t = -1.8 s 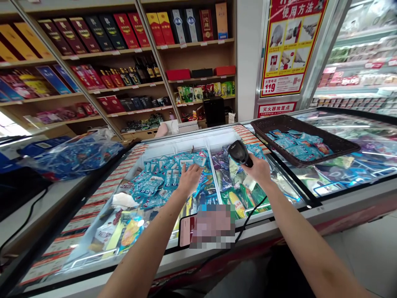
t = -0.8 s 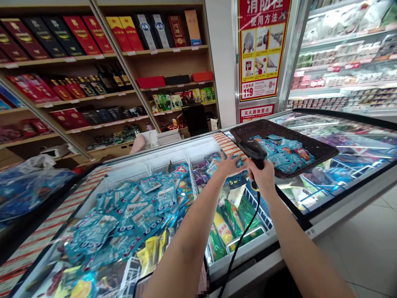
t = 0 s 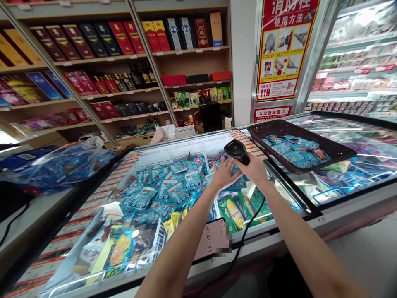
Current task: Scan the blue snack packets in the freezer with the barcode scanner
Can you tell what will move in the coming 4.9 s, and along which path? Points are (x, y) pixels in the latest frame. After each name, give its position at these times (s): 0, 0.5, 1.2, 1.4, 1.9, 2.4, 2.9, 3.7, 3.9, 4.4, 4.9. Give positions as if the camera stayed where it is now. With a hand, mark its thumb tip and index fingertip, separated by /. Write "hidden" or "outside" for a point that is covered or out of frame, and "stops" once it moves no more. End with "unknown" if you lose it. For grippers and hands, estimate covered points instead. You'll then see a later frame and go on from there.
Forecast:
black barcode scanner: (237, 151) (224, 160) (210, 168) (207, 171) (207, 177) (206, 178) (214, 168) (221, 164) stops
blue snack packet: hidden (208, 179) (182, 171) (184, 170) (186, 171) (185, 172) (181, 169) (176, 171) (176, 171) (176, 171) hidden
blue snack packet: hidden hidden hidden hidden hidden hidden hidden hidden hidden (213, 179) (201, 174)
left hand: (240, 172)/(237, 160) (215, 188)/(209, 174) (191, 176)/(186, 171) (188, 175)/(188, 169) (189, 175)/(187, 168) (189, 175)/(188, 168) (187, 175)/(183, 166) (194, 183)/(198, 179) (194, 181)/(201, 175) (215, 185)/(214, 171) (200, 177)/(201, 176)
right hand: (237, 161)/(242, 159) (225, 170)/(230, 166) (218, 177)/(219, 166) (216, 179)/(215, 168) (216, 185)/(215, 175) (214, 186)/(215, 176) (221, 179)/(222, 170) (225, 174)/(229, 166) stops

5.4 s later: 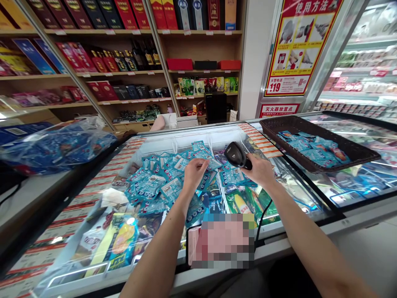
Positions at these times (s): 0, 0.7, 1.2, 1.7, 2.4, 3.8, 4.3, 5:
black barcode scanner: (237, 156) (231, 163) (230, 164) (232, 162) (236, 159) (234, 159) (231, 164) (230, 166)
blue snack packet: (212, 163) (208, 157) (208, 157) (205, 158) (201, 157) hidden hidden hidden
left hand: (207, 163)/(208, 163) (202, 163)/(200, 155) (203, 163)/(201, 155) (199, 162)/(198, 154) (211, 170)/(212, 161) (210, 165)/(206, 160) stops
right hand: (242, 167)/(246, 159) (239, 173)/(239, 163) (238, 175)/(238, 166) (239, 173)/(240, 164) (241, 169)/(245, 162) (241, 170)/(244, 161) (239, 174)/(239, 163) (239, 176)/(238, 166)

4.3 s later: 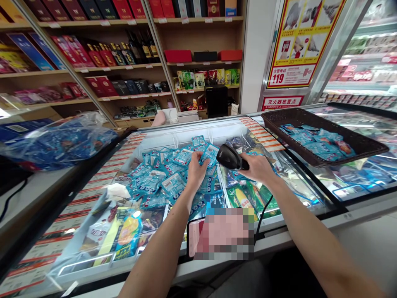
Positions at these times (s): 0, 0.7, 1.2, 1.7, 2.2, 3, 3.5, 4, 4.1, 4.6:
black barcode scanner: (231, 158) (229, 160) (229, 160) (237, 151) (240, 148) (240, 147) (240, 148) (239, 147) (239, 148) (235, 151)
blue snack packet: (210, 155) (210, 155) (210, 154) (201, 150) (195, 156) (195, 156) (195, 156) hidden hidden hidden
blue snack packet: hidden hidden hidden hidden hidden hidden (225, 167) (216, 158) (212, 157) (203, 155)
left hand: (208, 160)/(204, 155) (209, 160)/(205, 156) (209, 160)/(205, 155) (200, 157)/(194, 149) (216, 168)/(216, 156) (221, 167)/(224, 164) (234, 169)/(226, 173) (214, 158)/(213, 160) (208, 157)/(206, 156) (196, 157)/(195, 155)
right hand: (239, 169)/(238, 158) (239, 170)/(237, 160) (239, 171)/(238, 161) (243, 162)/(245, 153) (244, 159)/(248, 151) (245, 159)/(249, 151) (244, 158)/(249, 151) (244, 159)/(249, 151) (243, 159)/(249, 151) (241, 162)/(244, 155)

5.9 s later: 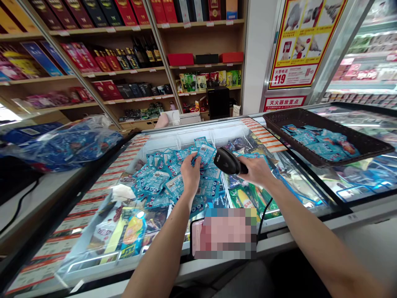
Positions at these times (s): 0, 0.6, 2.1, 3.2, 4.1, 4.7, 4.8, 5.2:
black barcode scanner: (228, 162) (228, 162) (245, 147) (242, 147) (233, 159) (233, 159) (233, 159) (238, 152)
blue snack packet: hidden hidden (235, 161) (228, 158) (213, 155) (213, 154) (213, 154) (204, 148)
left hand: (200, 158)/(198, 153) (202, 158)/(200, 153) (215, 171)/(219, 164) (223, 159)/(219, 160) (206, 158)/(206, 153) (206, 158)/(206, 153) (206, 158)/(206, 153) (198, 154)/(195, 147)
right hand: (237, 171)/(237, 162) (237, 172)/(237, 163) (248, 157)/(254, 151) (246, 158)/(251, 151) (241, 169)/(241, 160) (241, 169)/(241, 160) (241, 169)/(241, 160) (244, 164)/(247, 156)

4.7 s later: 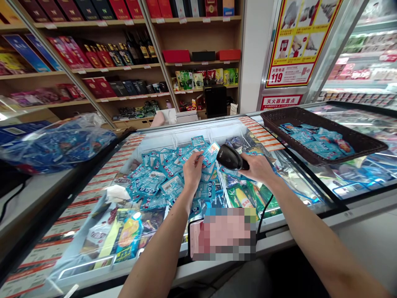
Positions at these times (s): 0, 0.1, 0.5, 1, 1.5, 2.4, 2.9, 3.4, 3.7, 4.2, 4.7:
black barcode scanner: (231, 158) (231, 158) (236, 151) (239, 149) (238, 149) (238, 149) (239, 148) (232, 156) (231, 158) stops
blue snack packet: (211, 153) (211, 153) (202, 148) (188, 153) (190, 154) (190, 154) hidden hidden hidden hidden hidden
blue snack packet: hidden hidden (231, 168) (231, 168) (231, 168) (231, 168) (221, 158) (204, 150) stops
left hand: (203, 157)/(204, 152) (203, 157)/(204, 153) (196, 154)/(193, 146) (183, 155)/(180, 149) (216, 166)/(223, 157) (226, 174)/(223, 158) (217, 164)/(214, 159) (196, 156)/(195, 150) (196, 156)/(196, 150) stops
right hand: (240, 169)/(239, 160) (239, 169)/(240, 160) (242, 163)/(245, 155) (244, 160)/(247, 152) (243, 159)/(247, 151) (243, 160)/(246, 152) (243, 160)/(247, 151) (240, 167)/(241, 158) (239, 169)/(239, 159) stops

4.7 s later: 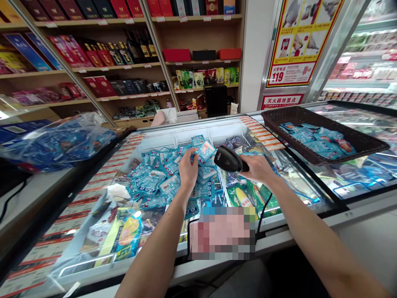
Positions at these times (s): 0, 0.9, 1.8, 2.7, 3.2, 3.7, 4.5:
black barcode scanner: (230, 160) (245, 144) (247, 143) (255, 145) (243, 154) (236, 165) (236, 165)
blue snack packet: hidden (247, 165) (247, 165) (242, 158) (221, 157) (218, 157) (218, 157)
left hand: (198, 156)/(198, 150) (207, 160)/(203, 148) (218, 164)/(219, 162) (238, 164)/(232, 161) (219, 162)/(215, 155) stops
right hand: (239, 170)/(238, 160) (248, 154)/(254, 149) (250, 153)/(255, 149) (257, 156)/(262, 151) (249, 166)/(250, 156) (245, 175)/(244, 166) (245, 176)/(245, 167)

